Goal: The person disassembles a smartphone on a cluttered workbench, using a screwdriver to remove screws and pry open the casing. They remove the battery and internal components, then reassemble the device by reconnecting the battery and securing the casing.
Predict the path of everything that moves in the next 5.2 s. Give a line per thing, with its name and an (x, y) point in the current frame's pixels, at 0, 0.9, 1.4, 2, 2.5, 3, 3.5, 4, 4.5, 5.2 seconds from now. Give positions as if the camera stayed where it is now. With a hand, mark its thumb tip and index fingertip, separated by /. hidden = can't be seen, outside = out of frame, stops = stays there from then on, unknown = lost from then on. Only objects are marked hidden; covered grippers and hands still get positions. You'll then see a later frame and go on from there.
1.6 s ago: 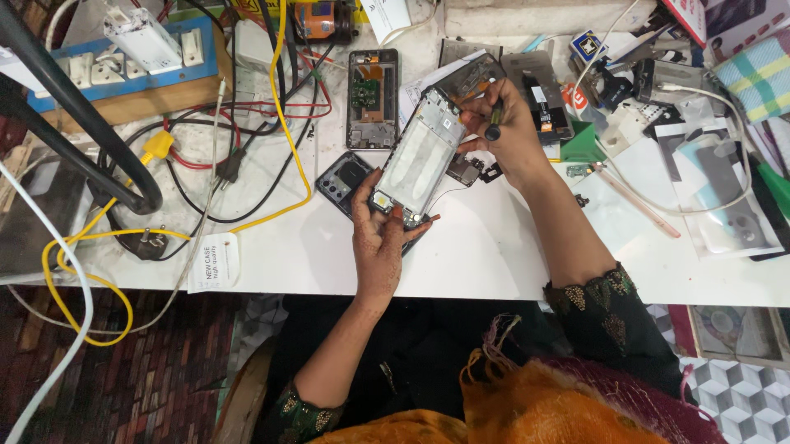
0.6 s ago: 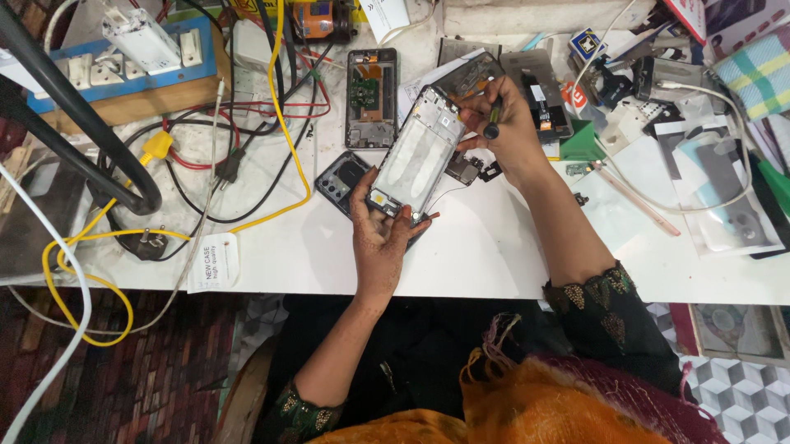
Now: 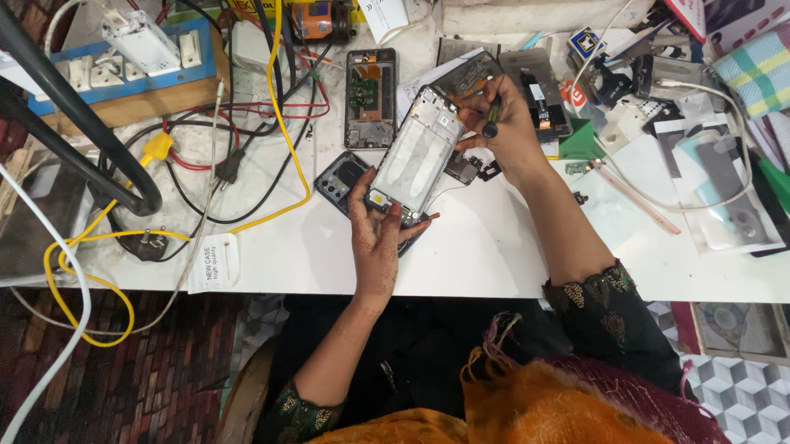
green and black precision screwdriver: (492, 116) (496, 114) (513, 108) (548, 96) (522, 112) (553, 100) (626, 88) (537, 105) (558, 114) (549, 145)
right hand: (463, 114)/(488, 98) (474, 125)/(488, 96) (499, 94)/(518, 82) (539, 86)/(552, 75) (507, 81)/(529, 89) (538, 66)/(559, 82) (606, 80)/(632, 78) (526, 92)/(537, 85) (540, 102)/(565, 98) (509, 150)/(560, 141)

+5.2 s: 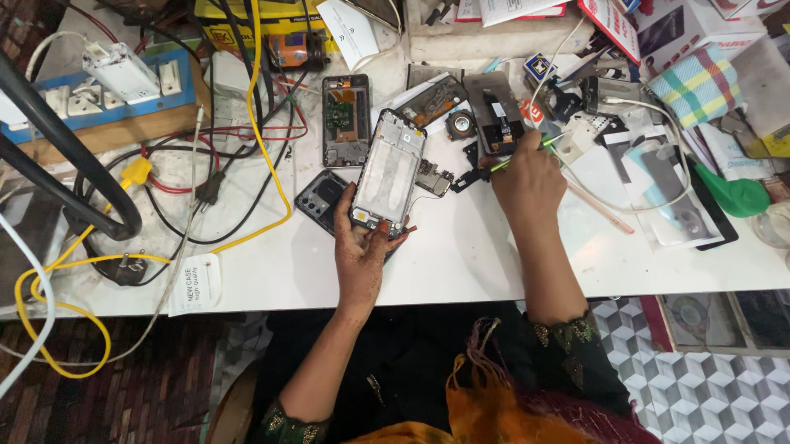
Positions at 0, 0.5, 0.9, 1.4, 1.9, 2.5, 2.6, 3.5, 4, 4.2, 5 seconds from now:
silver smartphone midframe: (388, 173) (389, 173) (389, 173) (388, 170) (384, 189) (388, 168) (387, 167) (385, 173) (388, 169) (389, 168) (391, 161)
green and black precision screwdriver: (518, 157) (541, 146) (588, 139) (537, 131) (430, 167) (425, 177) (432, 172) (458, 150) (451, 159) (448, 161) (535, 137)
white phone battery with yellow edges: (500, 156) (502, 154) (533, 162) (476, 98) (397, 149) (391, 162) (391, 163) (410, 143) (402, 154) (399, 160) (497, 104)
right hand: (481, 162)/(528, 152) (531, 151)/(542, 140) (568, 144)/(569, 142) (506, 120)/(532, 114) (416, 187)/(438, 148) (405, 187)/(431, 157) (415, 178)/(441, 157) (436, 154)/(473, 134) (426, 156)/(464, 144) (423, 159)/(459, 146) (514, 113)/(559, 121)

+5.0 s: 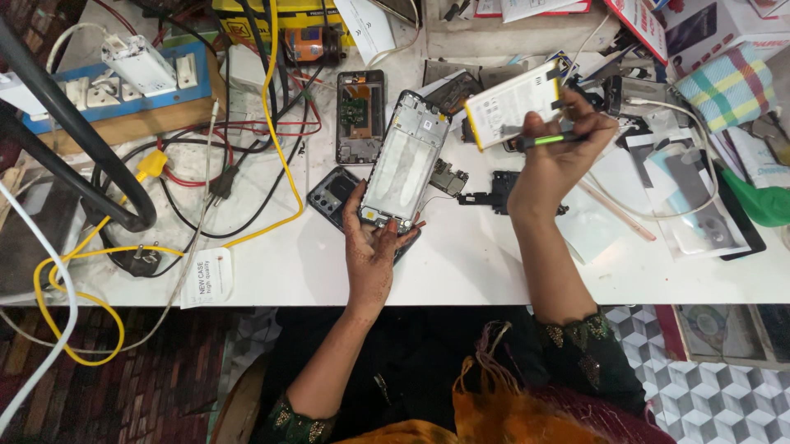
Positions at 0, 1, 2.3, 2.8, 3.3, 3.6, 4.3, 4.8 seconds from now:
green and black precision screwdriver: (552, 139) (450, 176) (444, 179) (448, 184) (507, 150) (551, 140) (488, 132) (485, 131)
white phone battery with yellow edges: (513, 105) (408, 167) (401, 176) (399, 178) (470, 134) (519, 119) (449, 125) (442, 129)
right hand: (530, 115)/(578, 124) (426, 167)/(456, 153) (418, 172)/(450, 165) (426, 171)/(458, 168) (497, 127)/(524, 134) (548, 115)/(569, 120) (473, 126)/(497, 117) (473, 129)/(495, 117)

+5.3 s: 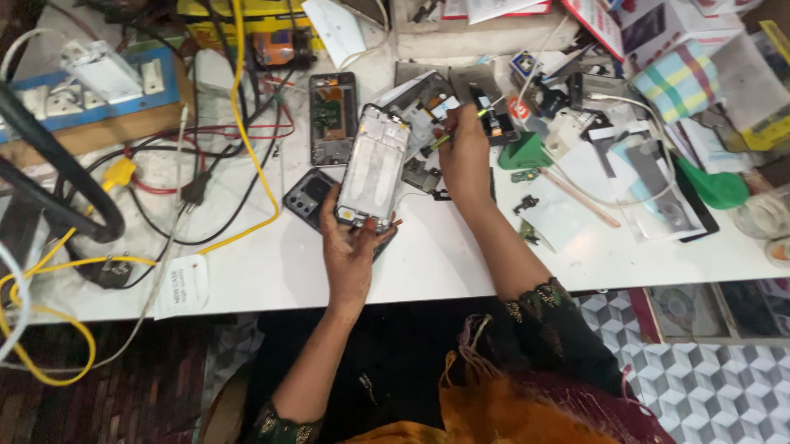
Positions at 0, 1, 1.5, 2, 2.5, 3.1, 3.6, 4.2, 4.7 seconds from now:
silver smartphone midframe: (374, 168) (358, 161) (359, 164) (353, 163) (335, 164) (352, 174) (360, 174) (370, 172) (372, 169)
green and black precision screwdriver: (449, 134) (646, 193) (600, 202) (601, 182) (463, 140) (425, 125) (440, 122) (427, 146) (420, 156)
white phone battery with yellow edges: (421, 126) (421, 126) (421, 126) (421, 126) (421, 126) (401, 133) (411, 125) (373, 165) (372, 175)
clear plastic phone cover packet: (644, 181) (616, 164) (586, 165) (583, 159) (602, 182) stops
left hand: (373, 220)/(341, 186) (357, 212)/(325, 178) (358, 213)/(328, 179) (355, 214)/(323, 181) (346, 214)/(306, 187) (359, 223)/(323, 193) (367, 226)/(331, 194) (373, 226)/(338, 194) (377, 226)/(340, 192)
right hand: (447, 135)/(454, 119) (626, 186)/(657, 186) (581, 197)/(608, 200) (581, 174)/(610, 176) (455, 131)/(468, 128) (393, 149)/(430, 115) (422, 116)/(448, 98) (387, 149)/(423, 128) (384, 160)/(416, 142)

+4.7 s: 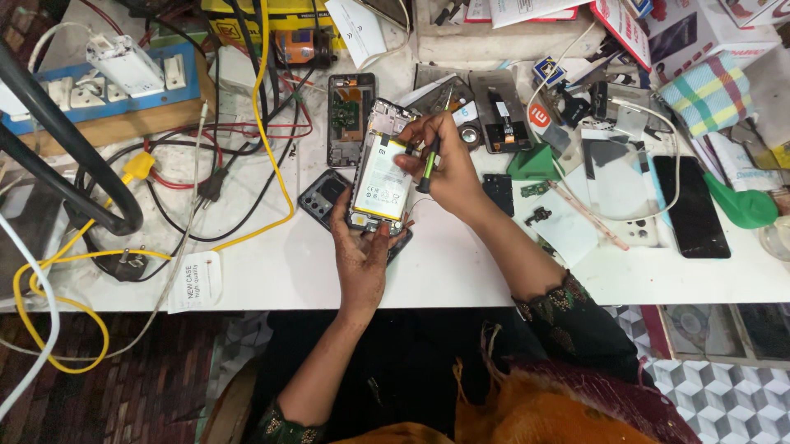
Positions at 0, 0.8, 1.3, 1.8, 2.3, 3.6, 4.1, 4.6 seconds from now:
green and black precision screwdriver: (432, 157) (483, 129) (452, 140) (455, 142) (455, 145) (502, 136) hidden hidden
left hand: (386, 225)/(350, 190) (385, 226)/(351, 191) (390, 226)/(354, 189) (355, 218)/(366, 197) (359, 220)/(366, 201) (379, 173)/(370, 135) (369, 179)/(361, 142) (370, 182)/(362, 145)
right hand: (396, 159)/(429, 143) (459, 101)/(483, 108) (413, 157)/(434, 129) (414, 157)/(438, 128) (409, 158)/(438, 130) (511, 126)/(505, 115) (482, 155)/(474, 141) (437, 202)/(451, 164)

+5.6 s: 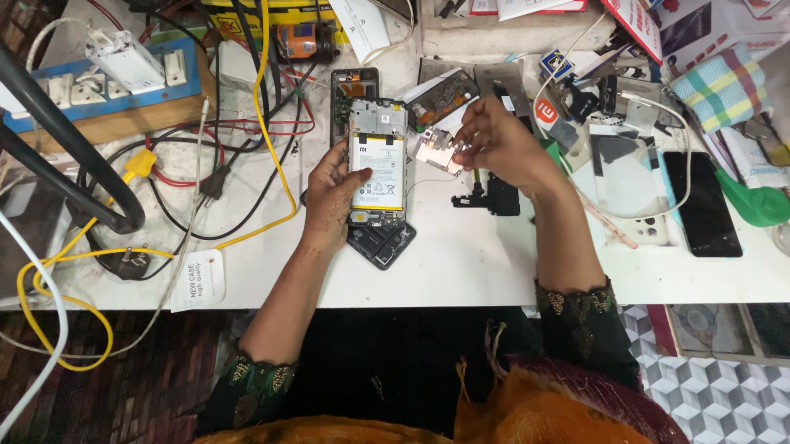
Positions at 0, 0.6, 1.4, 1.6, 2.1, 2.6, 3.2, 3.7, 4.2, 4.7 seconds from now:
silver smartphone midframe: (378, 162) (388, 173) (395, 184) (395, 187) (394, 187) (393, 188) (390, 183) (354, 135) (403, 127) (413, 180)
white phone battery with yellow edges: (378, 173) (387, 183) (393, 197) (394, 200) (393, 200) (392, 199) (389, 194) (364, 141) (417, 125) (420, 170)
small phone motherboard: (442, 150) (439, 124) (417, 131) (413, 137) (410, 142) (407, 143) (397, 137) (324, 111) (356, 131) (388, 219)
left hand: (370, 174)/(362, 138) (381, 180)/(378, 150) (390, 183)/(390, 164) (391, 182)/(389, 165) (388, 181)/(389, 163) (387, 180)/(387, 162) (380, 175)/(379, 158) (354, 166)/(325, 127) (386, 190)/(400, 160) (357, 162)/(393, 165)
right hand: (456, 159)/(464, 126) (456, 136)/(466, 103) (435, 146)/(447, 113) (428, 149)/(441, 116) (421, 153)/(433, 130) (418, 155)/(417, 129) (437, 117)/(439, 104) (394, 174)/(389, 146) (459, 118)/(449, 96) (444, 137)/(429, 112)

